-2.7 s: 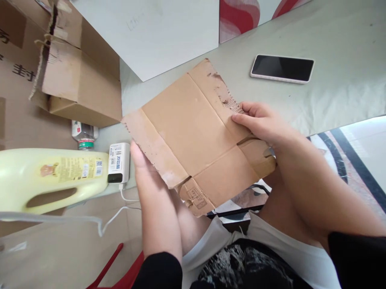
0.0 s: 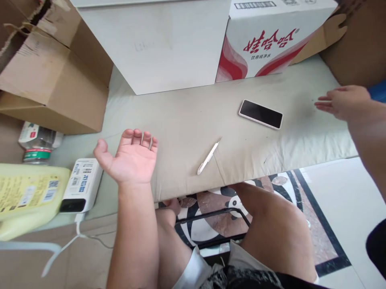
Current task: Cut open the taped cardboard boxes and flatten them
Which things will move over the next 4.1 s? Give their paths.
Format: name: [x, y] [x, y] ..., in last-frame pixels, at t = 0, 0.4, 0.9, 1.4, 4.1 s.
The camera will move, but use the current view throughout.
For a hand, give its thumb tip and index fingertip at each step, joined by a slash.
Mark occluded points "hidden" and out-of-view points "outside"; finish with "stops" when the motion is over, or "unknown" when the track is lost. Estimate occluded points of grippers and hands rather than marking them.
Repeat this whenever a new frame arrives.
brown cardboard box: [57, 80] [57, 80] [57, 80] [118, 115] [167, 134]
left hand: [96, 138]/[127, 135] [57, 166]/[92, 152] [21, 174]/[48, 168] outside/[19, 196] [121, 143]/[125, 130]
right hand: [320, 97]/[332, 88] [267, 112]/[269, 104] [74, 130]/[43, 114] [120, 123]/[111, 96] [203, 188]/[196, 170]

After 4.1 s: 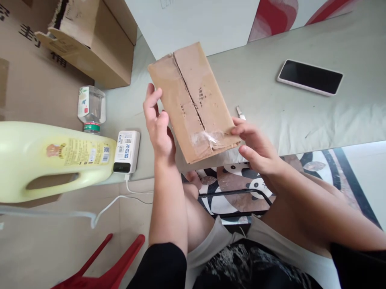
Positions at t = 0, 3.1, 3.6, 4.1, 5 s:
brown cardboard box: [193, 103] [213, 108] [201, 102] [193, 95] [211, 93]
left hand: [157, 103]/[158, 92] [191, 111]/[193, 103] [179, 111]/[179, 101] [147, 108]/[167, 107] [160, 110]/[182, 112]

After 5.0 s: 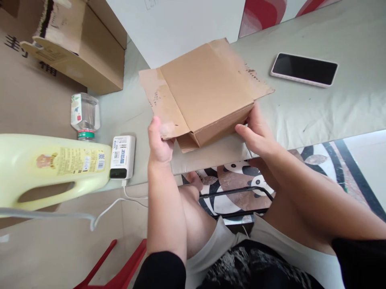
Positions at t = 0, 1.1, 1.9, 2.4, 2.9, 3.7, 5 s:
brown cardboard box: hidden [206, 99] [196, 100] [189, 101] hidden outside hidden
right hand: [234, 126]/[233, 102] [283, 97]/[261, 104] [276, 97]/[270, 88] [224, 140]/[215, 124] [242, 116]/[243, 127] outside [132, 100]/[121, 93]

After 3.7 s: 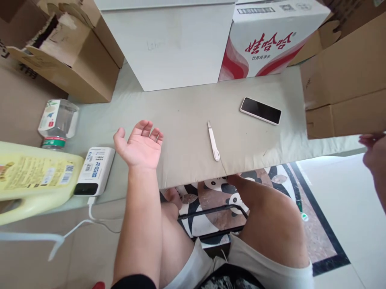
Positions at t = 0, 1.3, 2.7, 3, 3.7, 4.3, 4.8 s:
brown cardboard box: [347, 84] [199, 70] hidden hidden hidden hidden hidden
brown cardboard box: [72, 60] [72, 60] [175, 141] [172, 137] [175, 146] [183, 153] [157, 150]
left hand: [115, 125]/[141, 123] [68, 146]/[82, 167] [57, 129]/[104, 121] [91, 119]/[137, 113] [99, 134]/[121, 139] [140, 134]/[149, 123] [111, 135]/[118, 122]
right hand: outside [122, 116]/[112, 109] [223, 162]/[216, 166] [225, 165]/[221, 161] [212, 171]/[204, 163] [214, 174]/[209, 153] [209, 157]/[200, 155]

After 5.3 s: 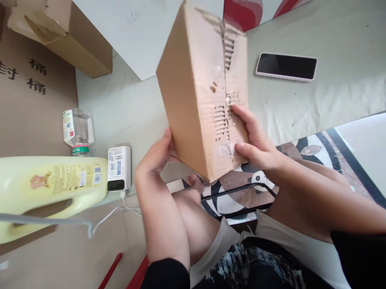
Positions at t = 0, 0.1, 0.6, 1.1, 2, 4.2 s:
brown cardboard box: [205, 92] [207, 103] [198, 111] [182, 136] [186, 139] [199, 119]
white utility knife: [223, 114] [223, 114] [223, 114] [223, 114] [223, 114] [289, 181]
left hand: [171, 123]/[184, 140] [179, 129]/[187, 146] [183, 151]/[186, 154] [157, 120]/[151, 104] [155, 126]/[154, 125] [156, 133]/[162, 125]
right hand: [235, 150]/[227, 110] [240, 142]/[230, 111] [232, 148]/[218, 128] [225, 156]/[209, 144] [231, 147]/[212, 139] [279, 192]/[276, 197]

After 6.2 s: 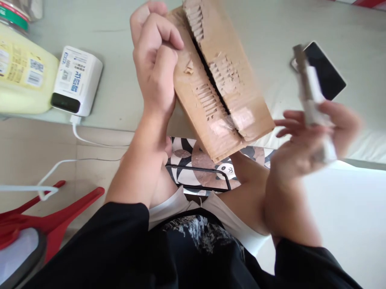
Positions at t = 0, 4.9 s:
brown cardboard box: [214, 80] [217, 47]
left hand: [162, 54]/[178, 54] [121, 34]/[158, 51]

